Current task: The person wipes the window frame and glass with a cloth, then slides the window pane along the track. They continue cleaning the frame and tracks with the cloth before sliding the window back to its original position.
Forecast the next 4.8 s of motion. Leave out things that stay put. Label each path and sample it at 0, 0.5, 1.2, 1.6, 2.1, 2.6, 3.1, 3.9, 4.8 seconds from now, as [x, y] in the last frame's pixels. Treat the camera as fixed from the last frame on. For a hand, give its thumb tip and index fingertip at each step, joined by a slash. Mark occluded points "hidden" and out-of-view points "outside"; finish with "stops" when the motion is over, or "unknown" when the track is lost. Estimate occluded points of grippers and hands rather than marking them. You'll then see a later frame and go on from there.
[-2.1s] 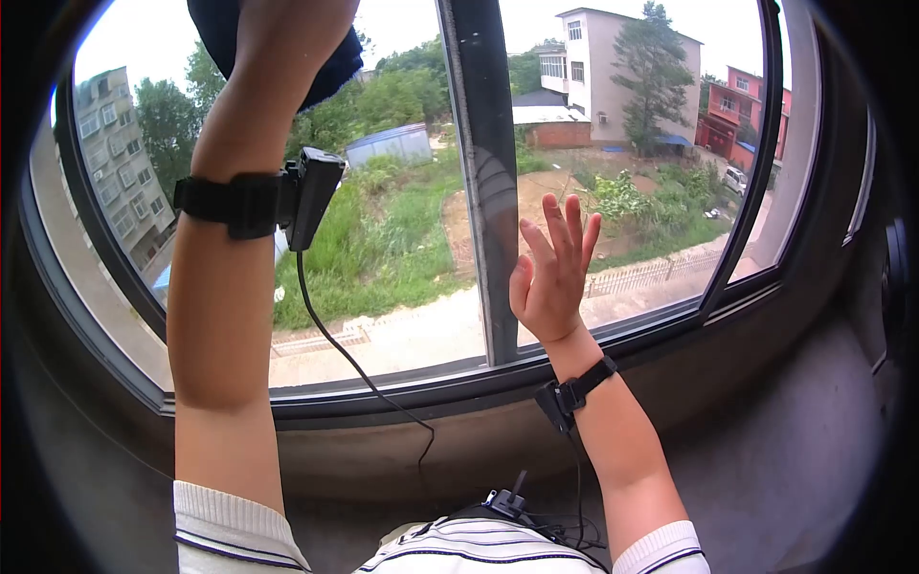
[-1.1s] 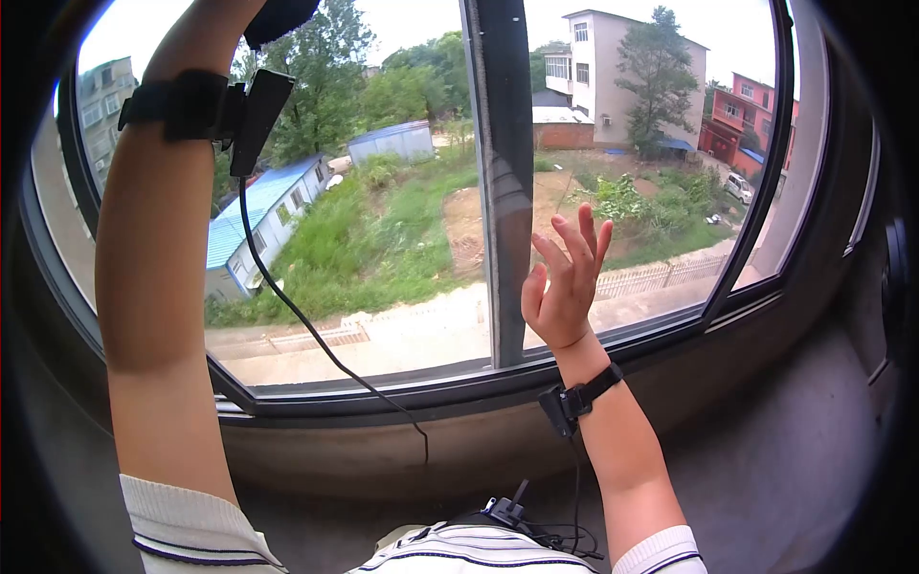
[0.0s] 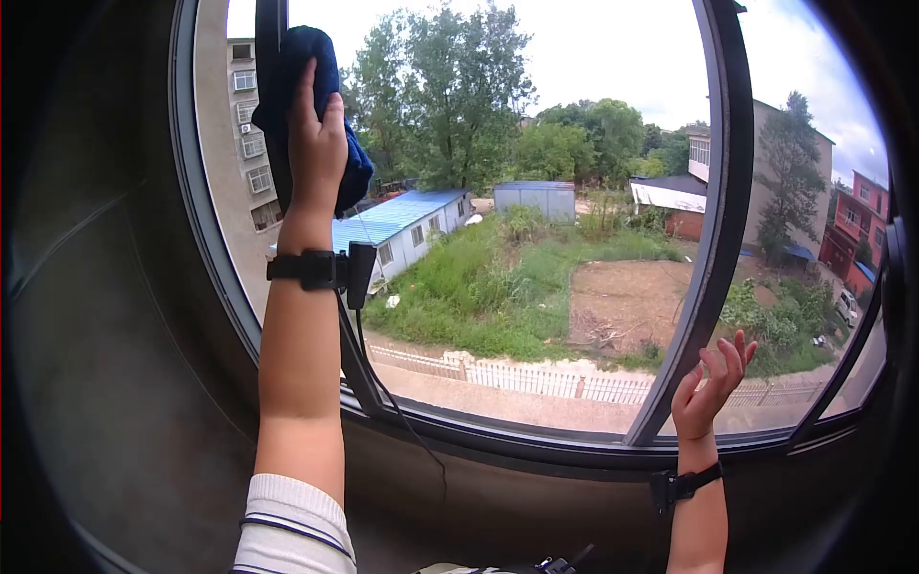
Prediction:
blue cloth: [316, 115] [347, 164] [247, 138] [277, 159] [338, 32] [444, 61] [551, 169] [254, 168] [725, 78]
left hand: [335, 95]/[312, 62] [386, 178]/[361, 126] [239, 165]/[242, 126] [267, 112]/[276, 94] [331, 21]/outside [412, 24]/outside [551, 128]/[615, 96] [238, 150]/[243, 143] [773, 88]/[802, 75]
right hand: [704, 367]/[704, 350] [701, 367]/[700, 353] [701, 371]/[702, 350] [495, 311]/[475, 266] [503, 335]/[490, 291] [507, 347]/[502, 307] [522, 356]/[516, 316] [490, 349]/[469, 300] [572, 350]/[561, 302]

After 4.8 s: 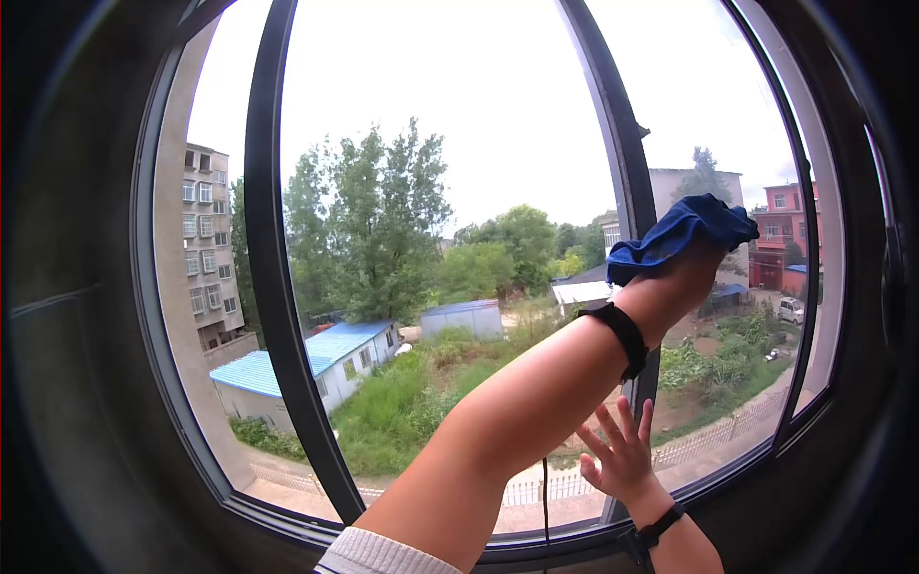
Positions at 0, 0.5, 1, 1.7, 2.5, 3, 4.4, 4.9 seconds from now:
blue cloth: [682, 237] [278, 129] [494, 56] [601, 73] [656, 378] [581, 288] [496, 437] [597, 525]
left hand: [716, 236]/[736, 217] [296, 106]/[290, 80] [561, 55]/[574, 28] [627, 76]/[636, 53] [658, 410]/[681, 383] [620, 272]/[646, 238] [523, 469]/[539, 442] [597, 544]/[616, 532]
right hand: [584, 457]/[573, 426] [584, 459]/[573, 428] [574, 470]/[566, 436] [657, 445]/[648, 416] [676, 443]/[661, 424] [693, 424]/[686, 400] [695, 429]/[690, 403] [699, 429]/[691, 405]

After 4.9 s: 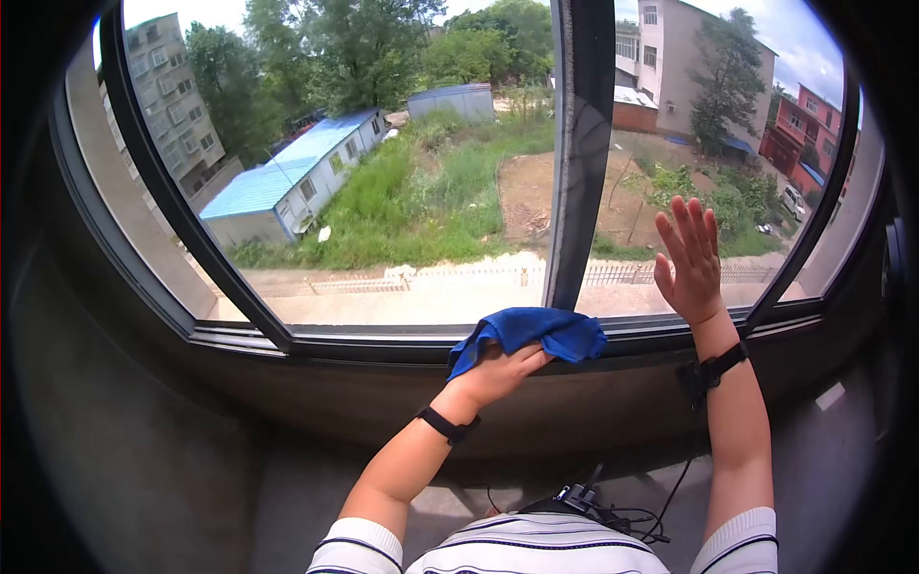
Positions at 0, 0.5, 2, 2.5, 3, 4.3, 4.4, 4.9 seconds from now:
blue cloth: [528, 336] [553, 343] [679, 361] hidden hidden [705, 348] stops
dark-framed sliding window pane: [488, 93] [559, 118] [393, 94] hidden hidden [429, 104] [420, 104] [408, 118]
dark-framed sliding window pane: [740, 122] [740, 122] [740, 122] [814, 157] [848, 180] [644, 78] [620, 78] [550, 89]
left hand: [526, 362]/[549, 352] [570, 365]/[575, 338] [672, 338]/[650, 315] unknown
right hand: [669, 250]/[661, 211] [809, 261]/[814, 241] [779, 283]/[784, 255] unknown

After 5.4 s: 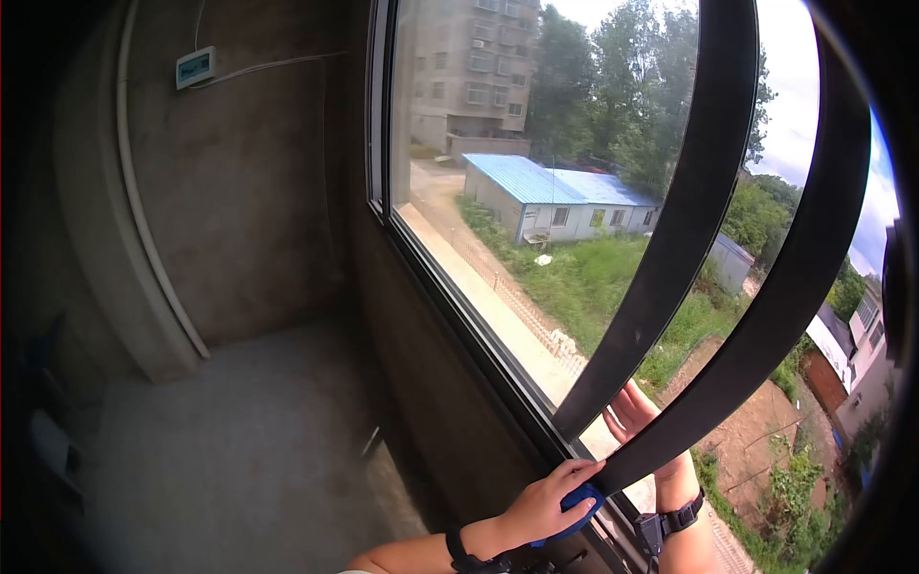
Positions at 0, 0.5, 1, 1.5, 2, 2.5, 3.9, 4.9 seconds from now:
blue cloth: [577, 508] [608, 530] [630, 554] [634, 565] outside hidden hidden [750, 199]
dark-framed sliding window pane: [567, 187] [587, 217] [626, 243] [665, 258] [769, 335] [841, 390] [843, 319] [864, 342]
dark-framed sliding window pane: [538, 158] [561, 197] [607, 226] [783, 104] stops
left hand: [592, 501]/[602, 461] [618, 534]/[631, 493] [637, 557]/[652, 518] [641, 569]/[659, 530] outside unknown
right hand: [670, 403]/[622, 378] [676, 429]/[635, 388] [668, 430]/[631, 387] [803, 479]/[753, 448] [781, 563]/[787, 525] unknown

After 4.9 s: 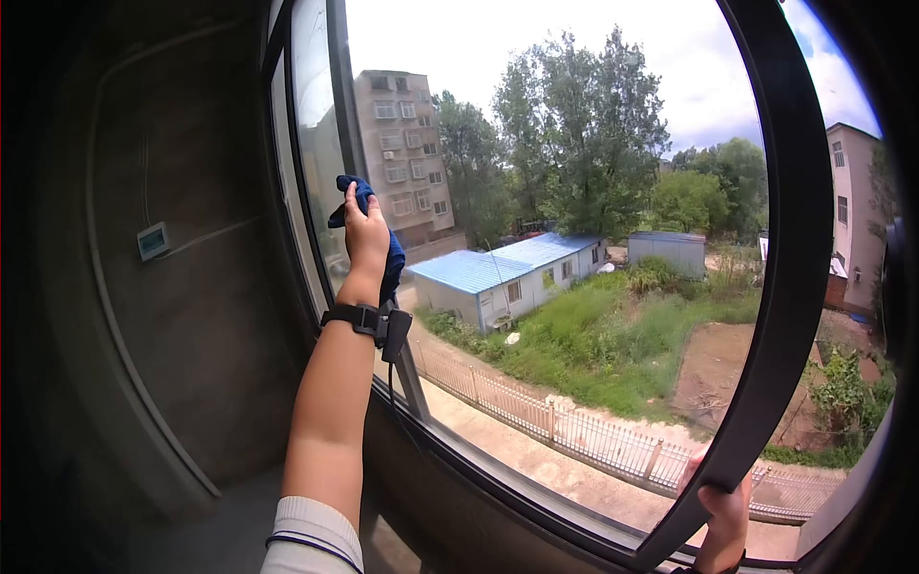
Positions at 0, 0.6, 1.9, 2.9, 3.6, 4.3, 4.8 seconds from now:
blue cloth: [370, 230] [369, 129] [409, 286] [545, 352] [414, 376] [548, 343] [484, 361]
dark-framed sliding window pane: [481, 230] [521, 236] [534, 270] [510, 293] [487, 294] [528, 258] [597, 263]
left hand: [371, 192]/[353, 178] [389, 95]/[377, 77] [435, 280]/[421, 246] [559, 399]/[582, 375] [446, 386]/[430, 358] [558, 385]/[585, 375] [511, 383]/[503, 344]
right hand: [696, 494]/[696, 458] [708, 492]/[705, 467] [735, 509]/[732, 472] [741, 501]/[738, 465] [747, 500]/[752, 471] [743, 500]/[743, 471] [738, 514]/[726, 465]

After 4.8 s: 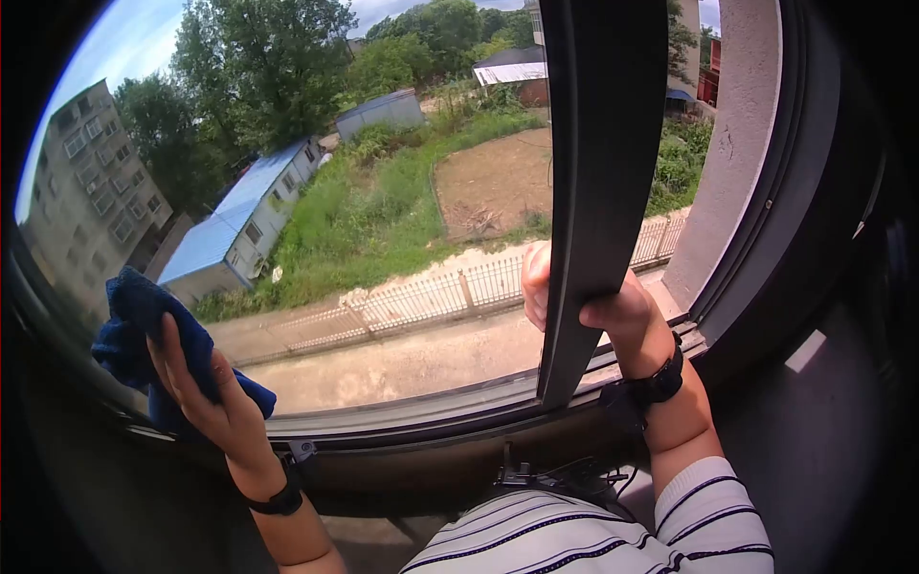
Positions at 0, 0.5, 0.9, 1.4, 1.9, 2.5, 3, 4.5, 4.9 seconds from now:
blue cloth: [165, 352] [534, 447] [580, 442] [682, 327] outside [83, 186] [87, 100] [225, 25] [224, 243]
dark-framed sliding window pane: [266, 151] [158, 159] stops
left hand: [208, 351]/[169, 316] [480, 436]/[473, 389] [577, 448]/[562, 394] [449, 481]/[425, 457] [307, 349]/[208, 326] [298, 346]/[201, 320] [299, 342]/[204, 318] [292, 350]/[201, 324] [293, 347]/[204, 322]
right hand: [595, 326]/[529, 275] [700, 355]/[652, 257] [584, 481]/[548, 418] [714, 289]/[683, 269] outside [78, 160]/[60, 213] unknown

